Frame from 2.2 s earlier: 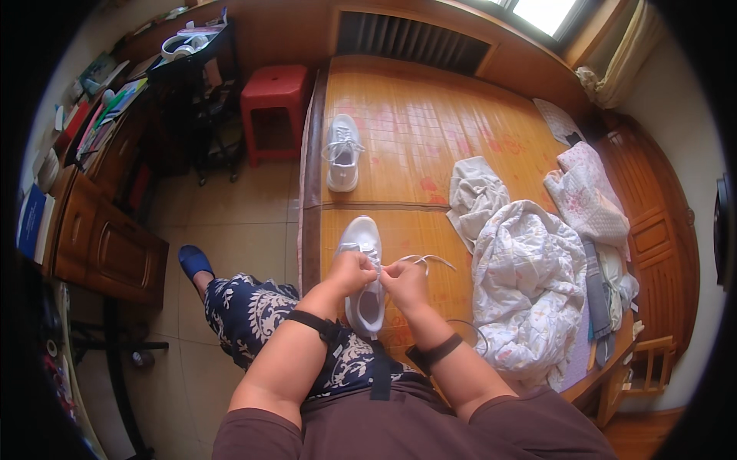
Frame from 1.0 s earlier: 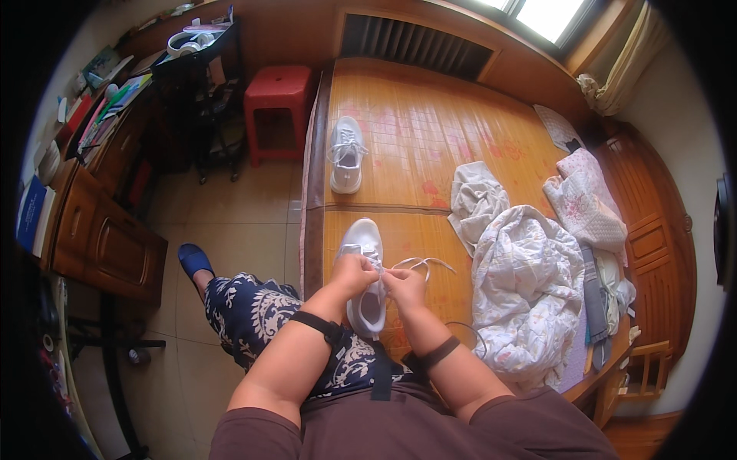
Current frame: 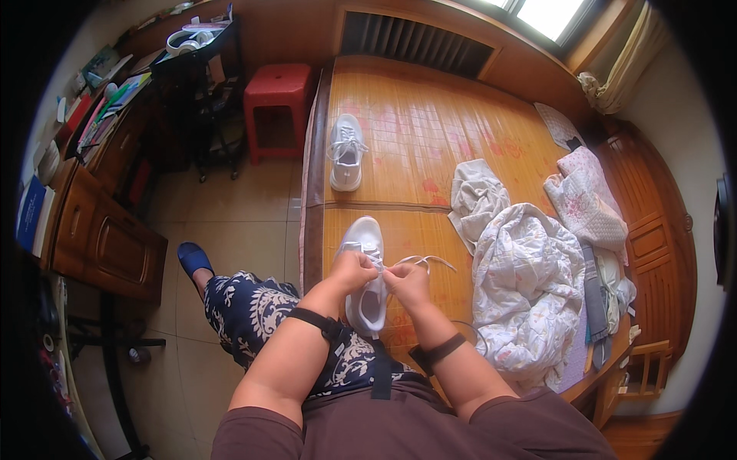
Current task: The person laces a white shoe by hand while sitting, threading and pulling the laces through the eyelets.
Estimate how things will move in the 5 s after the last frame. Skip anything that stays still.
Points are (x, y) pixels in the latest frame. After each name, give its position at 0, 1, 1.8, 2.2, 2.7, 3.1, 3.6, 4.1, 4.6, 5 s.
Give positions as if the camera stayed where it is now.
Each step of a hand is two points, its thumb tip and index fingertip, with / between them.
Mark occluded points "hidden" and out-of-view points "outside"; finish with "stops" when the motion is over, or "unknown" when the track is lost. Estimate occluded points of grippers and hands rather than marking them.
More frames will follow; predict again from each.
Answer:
white shoelace: (382, 269) (383, 266) (390, 268) (411, 271) (384, 268) (385, 271) (387, 271) (406, 269) stops
left hand: (375, 269)/(371, 271) (376, 268)/(371, 269) (375, 271)/(367, 269) (375, 268)/(367, 269) (373, 266)/(366, 269) (373, 267)/(366, 269) (373, 267)/(366, 268) (373, 268)/(366, 270) (370, 242)/(369, 254) (369, 243)/(364, 258)
right hand: (383, 268)/(386, 269) (386, 264)/(384, 266) (402, 263)/(394, 269) (452, 264)/(447, 270) (387, 263)/(391, 265) (393, 265)/(392, 268) (392, 261)/(394, 277) (435, 257)/(436, 262) (454, 263)/(456, 271) (443, 263)/(446, 265)

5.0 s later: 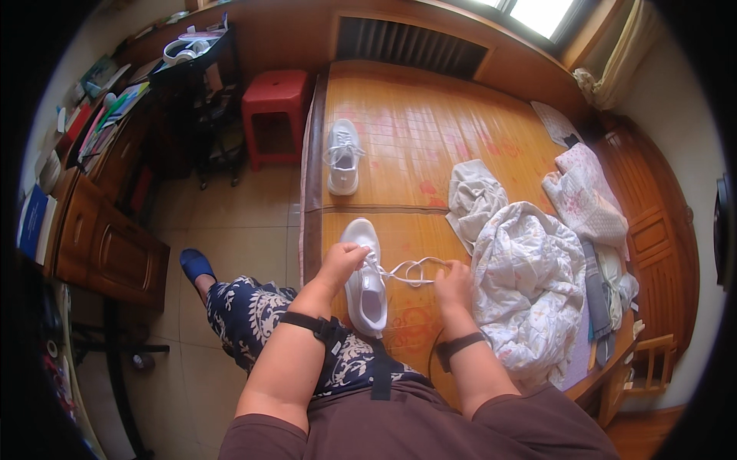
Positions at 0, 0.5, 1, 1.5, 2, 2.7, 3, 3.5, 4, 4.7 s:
white shoelace: (407, 274) (401, 270) (395, 268) (398, 272) (405, 277) (408, 272) (397, 270) (396, 269) (390, 272) (397, 238)
left hand: (368, 245)/(364, 260) (365, 243)/(359, 261) (368, 246)/(362, 264) (374, 262)/(360, 265) (365, 288)/(355, 289) (362, 289)/(355, 286) (365, 288)/(358, 287) (367, 284)/(359, 287) (389, 253)/(389, 265) (355, 233)/(359, 237)
right hand: (443, 264)/(447, 266) (399, 267)/(402, 278) (392, 264)/(396, 271) (411, 278)/(417, 282) (430, 280)/(434, 284) (386, 270)/(384, 271) (405, 262)/(402, 270) (406, 257)/(405, 269) (392, 258)/(392, 270) (431, 233)/(428, 244)

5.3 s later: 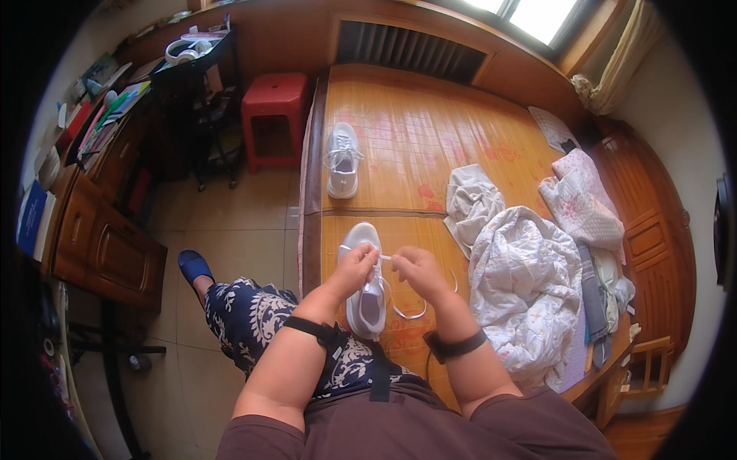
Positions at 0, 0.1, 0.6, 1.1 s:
left hand: (379, 251)/(379, 262) (367, 239)/(368, 251) (380, 250)/(385, 254) (369, 239)/(369, 250)
right hand: (395, 254)/(395, 264) (407, 247)/(406, 257) (386, 256)/(389, 262) (409, 241)/(407, 250)

